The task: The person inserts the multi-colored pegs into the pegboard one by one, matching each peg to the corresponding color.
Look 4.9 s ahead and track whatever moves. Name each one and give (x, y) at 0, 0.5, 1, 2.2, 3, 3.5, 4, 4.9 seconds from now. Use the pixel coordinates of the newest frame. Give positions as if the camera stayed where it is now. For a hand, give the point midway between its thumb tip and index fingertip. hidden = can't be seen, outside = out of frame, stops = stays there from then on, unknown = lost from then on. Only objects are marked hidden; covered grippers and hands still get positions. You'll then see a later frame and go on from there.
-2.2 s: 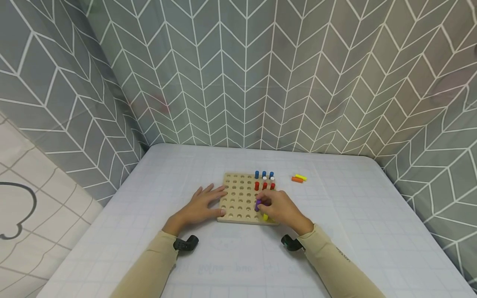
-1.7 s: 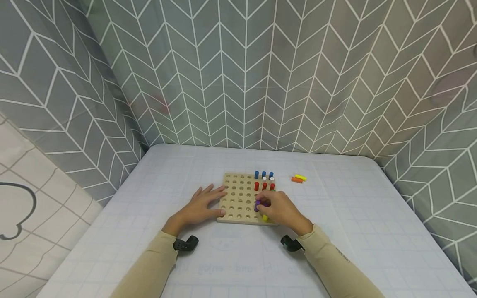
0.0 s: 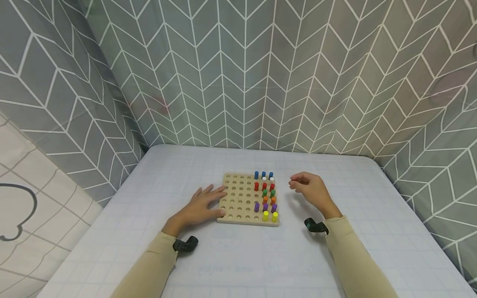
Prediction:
orange peg: (296, 180) (296, 180) (296, 180) (296, 182) (293, 180) (288, 179) (279, 179) (269, 179)
right hand: (290, 182) (302, 178) (302, 177) (298, 183) (294, 181) (289, 177) (278, 178) (267, 181)

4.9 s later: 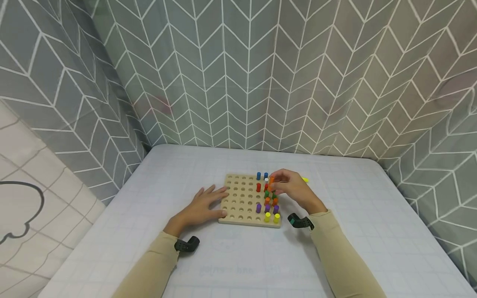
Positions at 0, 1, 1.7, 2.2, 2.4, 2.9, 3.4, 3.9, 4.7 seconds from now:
orange peg: (271, 181) (261, 192) (259, 197) stops
right hand: (269, 183) (260, 196) (258, 200) (257, 201) (257, 201) (256, 201) (256, 201) (257, 202) (264, 185)

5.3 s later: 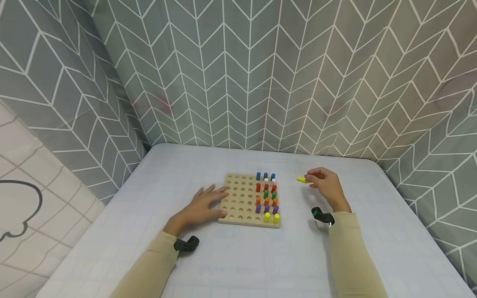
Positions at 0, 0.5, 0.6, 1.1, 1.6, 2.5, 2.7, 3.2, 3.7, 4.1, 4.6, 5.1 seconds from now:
yellow peg: (303, 180) (303, 180) (303, 180) (302, 180) (301, 179) (303, 177) (301, 177) (294, 183) (291, 185) (281, 192) (268, 200) (263, 206)
right hand: (307, 175) (311, 176) (310, 176) (305, 179) (304, 179) (305, 176) (303, 176) (296, 179) (292, 183) (283, 190) (269, 199) (262, 207)

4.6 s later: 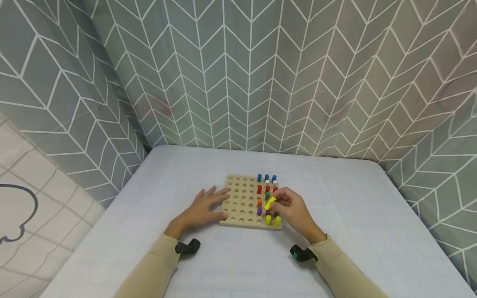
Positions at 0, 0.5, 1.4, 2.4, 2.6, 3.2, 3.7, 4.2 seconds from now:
yellow peg: (270, 203) (264, 209) (261, 215) (260, 219) stops
right hand: (270, 202) (264, 210) (259, 216) (258, 222) (258, 222) (257, 223) (264, 214) (283, 200)

